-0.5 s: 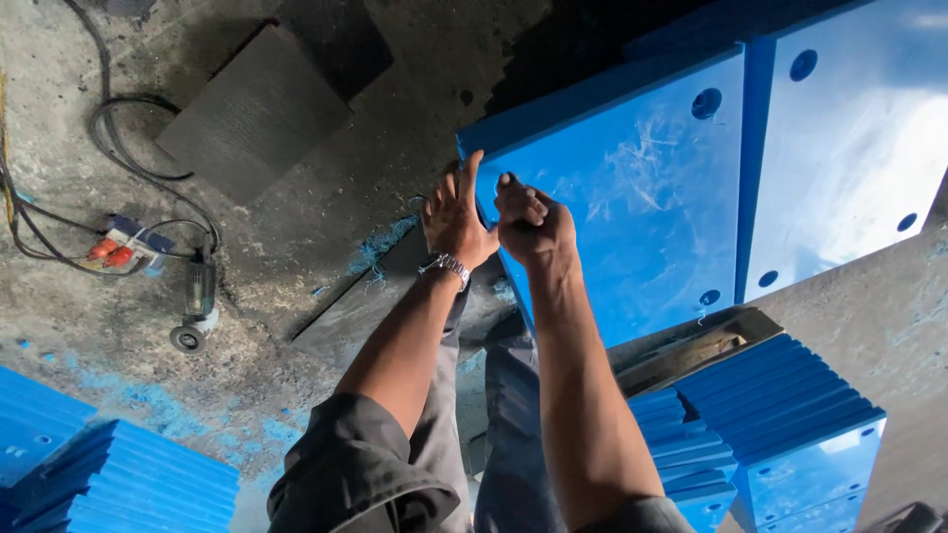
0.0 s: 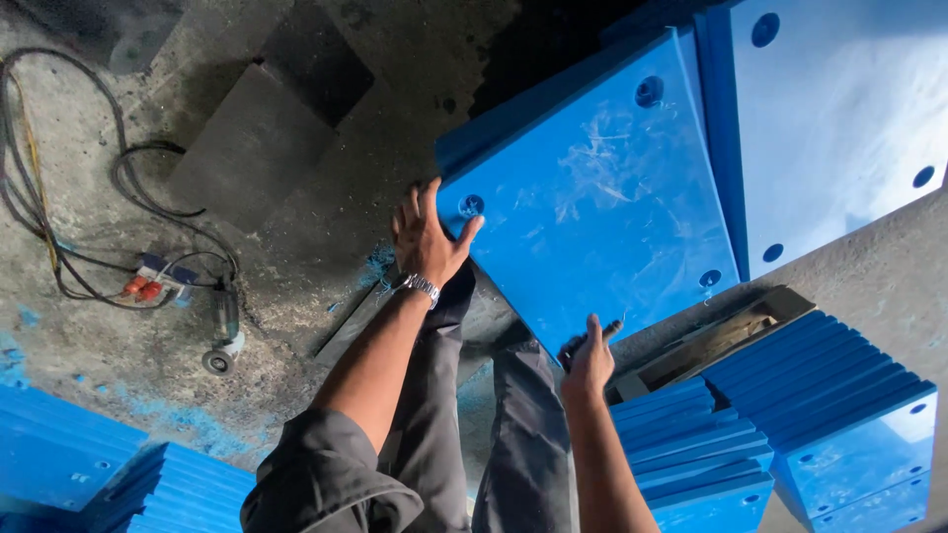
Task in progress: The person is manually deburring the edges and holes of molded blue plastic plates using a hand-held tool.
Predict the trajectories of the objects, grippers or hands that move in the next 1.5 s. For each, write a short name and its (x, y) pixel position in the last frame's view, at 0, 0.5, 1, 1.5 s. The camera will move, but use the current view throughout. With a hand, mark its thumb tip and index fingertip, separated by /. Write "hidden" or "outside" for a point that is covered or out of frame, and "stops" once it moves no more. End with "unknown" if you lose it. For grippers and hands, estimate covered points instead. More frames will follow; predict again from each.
blue plastic plate with four corner holes: (592, 200) (616, 229) (626, 272) (687, 443)
hand-held deburring tool: (597, 339) (584, 371) (607, 388) (624, 508)
left hand: (477, 218)/(434, 179) (468, 193)/(441, 208) (461, 177)/(429, 196) unknown
right hand: (596, 319)/(586, 336) (574, 359)/(571, 370) (604, 381)/(598, 390) (627, 503)/(614, 501)

